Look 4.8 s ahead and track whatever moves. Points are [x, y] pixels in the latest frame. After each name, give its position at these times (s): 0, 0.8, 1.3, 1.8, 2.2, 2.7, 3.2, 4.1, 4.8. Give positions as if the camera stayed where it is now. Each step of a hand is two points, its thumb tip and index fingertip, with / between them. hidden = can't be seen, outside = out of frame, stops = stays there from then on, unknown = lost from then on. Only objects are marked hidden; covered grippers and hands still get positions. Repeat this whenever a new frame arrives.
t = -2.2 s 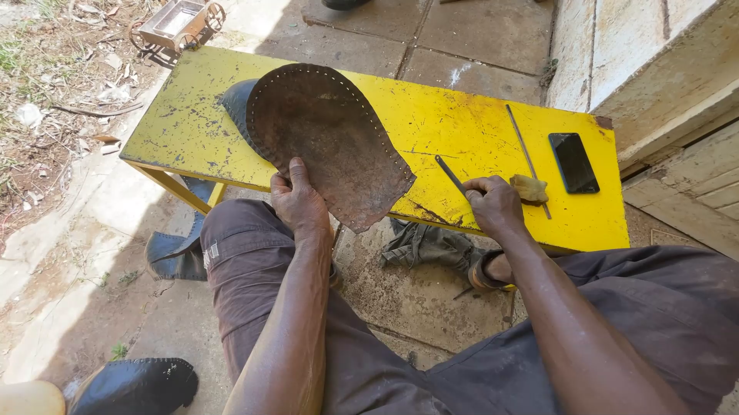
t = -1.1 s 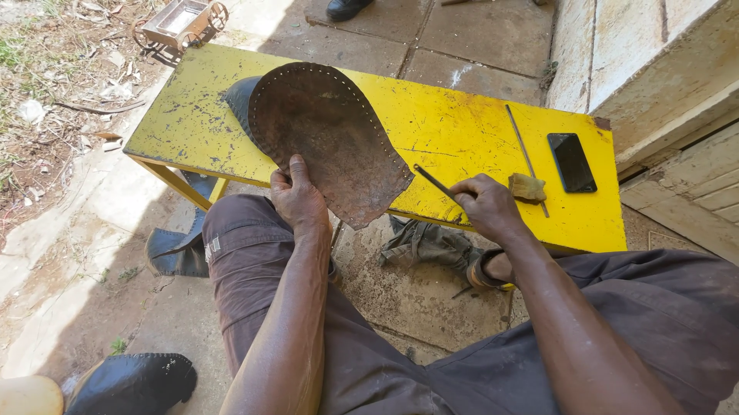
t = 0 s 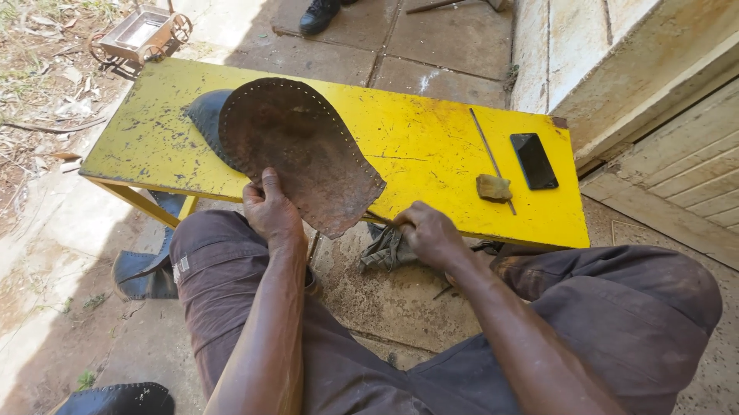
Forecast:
brown perforated leather piece: [298, 152] [278, 147] [268, 148] [274, 148] [278, 149] [310, 150] [361, 166] [371, 163] [387, 179]
flat metal hacksaw blade: [385, 220] [427, 179] [373, 203] [376, 202] [381, 201] [481, 224] [455, 190] [415, 214] [415, 209]
left hand: [271, 172]/[275, 186] [250, 170]/[256, 183] [239, 170]/[246, 184] [244, 172]/[251, 185] [247, 172]/[254, 186] [284, 165]/[284, 178] [338, 174]/[332, 183] [369, 190]/[361, 191] [372, 191]/[365, 193]
right hand: [402, 229]/[394, 229] [438, 189]/[434, 183] [387, 204]/[379, 202] [388, 203]/[381, 203] [396, 205]/[387, 204] [475, 191]/[471, 184] [464, 206]/[465, 202] [432, 239]/[419, 213] [433, 234]/[422, 212]

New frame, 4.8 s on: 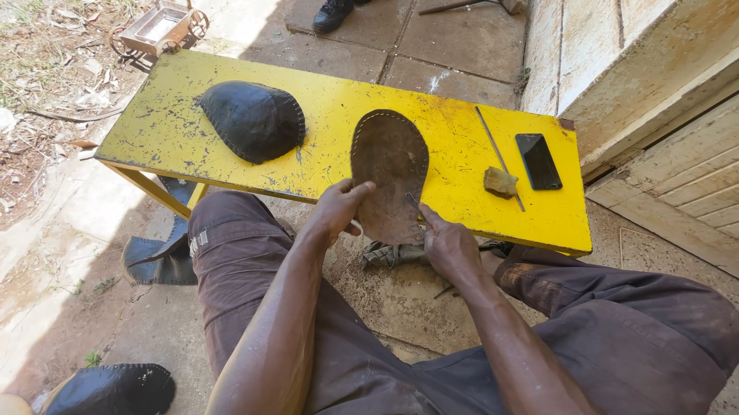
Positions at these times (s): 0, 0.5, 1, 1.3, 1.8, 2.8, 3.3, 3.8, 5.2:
brown perforated leather piece: [389, 173] [403, 163] [401, 162] [405, 162] [410, 162] [416, 162] stops
flat metal hacksaw blade: [416, 204] [442, 294] [450, 300] [451, 296] [453, 309] [442, 311] [430, 346] [433, 310] [434, 352]
left hand: [373, 184]/[367, 187] [387, 203]/[366, 182] [407, 218]/[394, 213] [391, 221]/[387, 214] [391, 217]/[386, 221] [397, 214]/[391, 203] [396, 216]/[393, 210] [395, 211]/[394, 207] [395, 210]/[389, 209]
right hand: [433, 230]/[423, 208] [423, 229]/[419, 200] [427, 228]/[422, 199] [426, 229]/[419, 203] [425, 235]/[418, 207] [422, 224]/[422, 196] [414, 249]/[415, 225] [423, 225]/[424, 200] [414, 250]/[412, 217]

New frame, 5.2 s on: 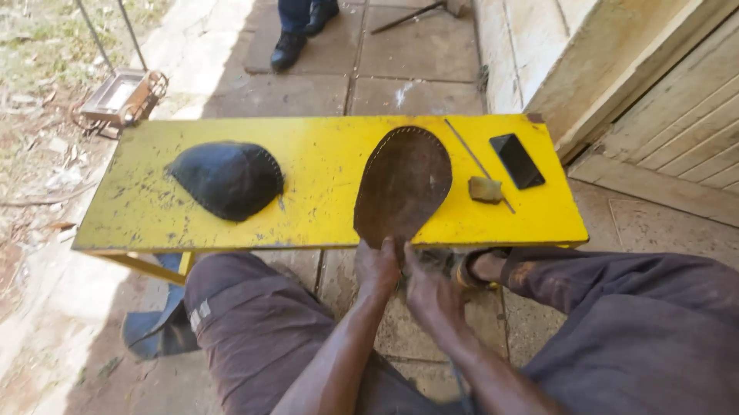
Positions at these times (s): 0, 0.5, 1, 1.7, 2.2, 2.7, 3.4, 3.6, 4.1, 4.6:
flat metal hacksaw blade: [460, 378] [451, 340] [457, 345] [455, 321] [467, 370] [453, 372] [463, 340] [464, 318] [455, 329] [461, 329]
left hand: [389, 237]/[383, 236] [388, 235]/[384, 233] [391, 239]/[390, 242] [393, 240]/[394, 246] [388, 238]/[388, 239] [381, 238]/[383, 241] [390, 239]/[396, 247] [397, 238]/[400, 245] [380, 230]/[379, 238] [391, 229]/[387, 217]
right hand: [416, 275]/[407, 241] [422, 277]/[413, 242] [421, 257]/[410, 225] [432, 246]/[428, 215] [426, 268]/[418, 239] [417, 276]/[409, 241] [422, 266]/[408, 242] [437, 243]/[429, 216] [423, 260]/[415, 230] [427, 255]/[417, 227]

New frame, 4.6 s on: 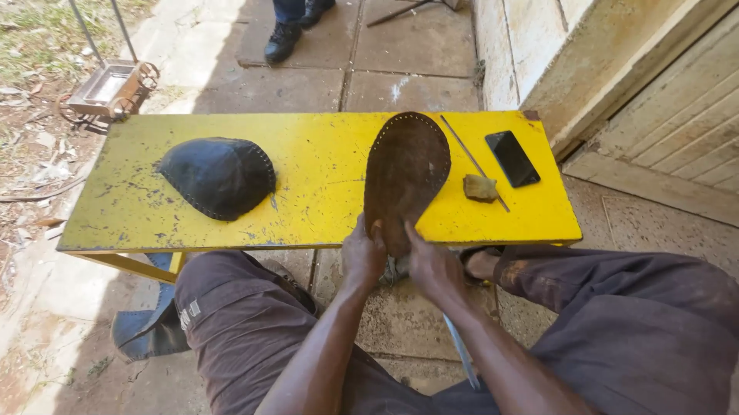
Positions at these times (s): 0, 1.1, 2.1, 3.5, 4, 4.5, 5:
brown perforated leather piece: [404, 178] [406, 172] [416, 198] [351, 196] [370, 204] [386, 203] [363, 196]
flat metal hacksaw blade: [450, 326] [439, 372] [490, 286] [427, 228] [405, 244] [400, 253] [430, 231]
left hand: [382, 225]/[378, 214] [379, 221]/[376, 209] [359, 247]/[363, 212] [290, 217]/[300, 227] [348, 251]/[337, 243] [364, 214]/[350, 240] [357, 220]/[361, 226]
right hand: [418, 252]/[408, 224] [408, 278]/[402, 254] [526, 224]/[542, 198] [431, 243]/[421, 240] [414, 258]/[410, 252] [412, 261]/[408, 259] [405, 235]/[414, 236]

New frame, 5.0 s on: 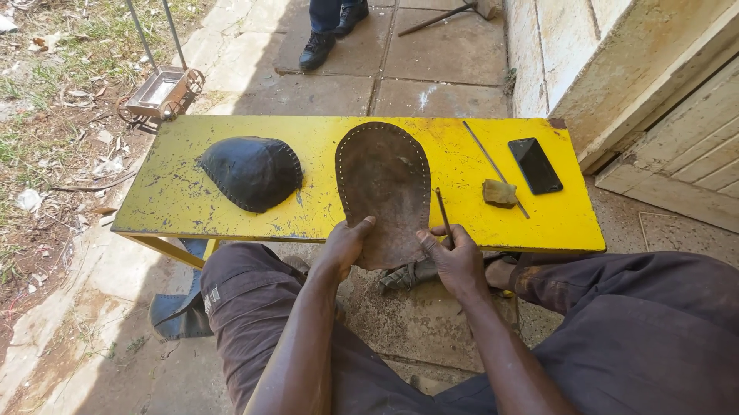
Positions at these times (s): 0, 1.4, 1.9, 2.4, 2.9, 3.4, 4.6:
brown perforated leather piece: [385, 194] [403, 212] [419, 204] [414, 210] [421, 208] [423, 210] [399, 226]
flat metal hacksaw blade: [448, 231] [467, 235] [483, 227] [480, 227] [486, 230] [490, 228] [480, 218]
left hand: [378, 215]/[382, 223] [363, 219]/[358, 212] [340, 209]/[357, 215] [368, 218]/[369, 214] [338, 203]/[345, 213] [369, 218]/[374, 216] [344, 192]/[338, 187]
right hand: [424, 233]/[433, 236] [448, 240]/[450, 231] [462, 238]/[464, 229] [458, 240]/[460, 233] [467, 236]/[470, 231] [469, 236]/[473, 232] [457, 238]/[458, 233]

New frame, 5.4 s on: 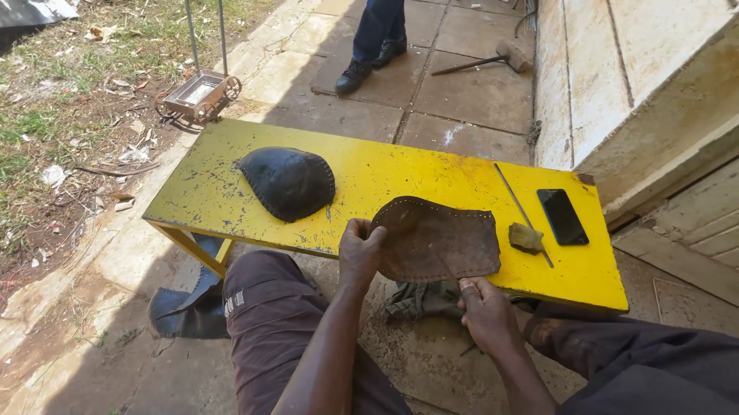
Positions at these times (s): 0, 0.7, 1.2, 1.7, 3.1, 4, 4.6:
brown perforated leather piece: [435, 240] [443, 237] [444, 241] [442, 241] [451, 227] stops
flat metal hacksaw blade: [456, 276] [453, 275] [450, 278] [474, 389] [460, 404] [476, 363] [473, 384]
left hand: [381, 229]/[373, 234] [416, 248]/[410, 239] [427, 271]/[417, 260] [413, 271]/[413, 279] [421, 270]/[422, 270] [425, 270]/[428, 280] [427, 268]/[429, 280]
right hand: [465, 281]/[458, 296] [462, 292]/[459, 265] [454, 292]/[452, 267] [456, 295]/[453, 268] [449, 311]/[452, 280] [468, 281]/[468, 256] [456, 291]/[452, 266]

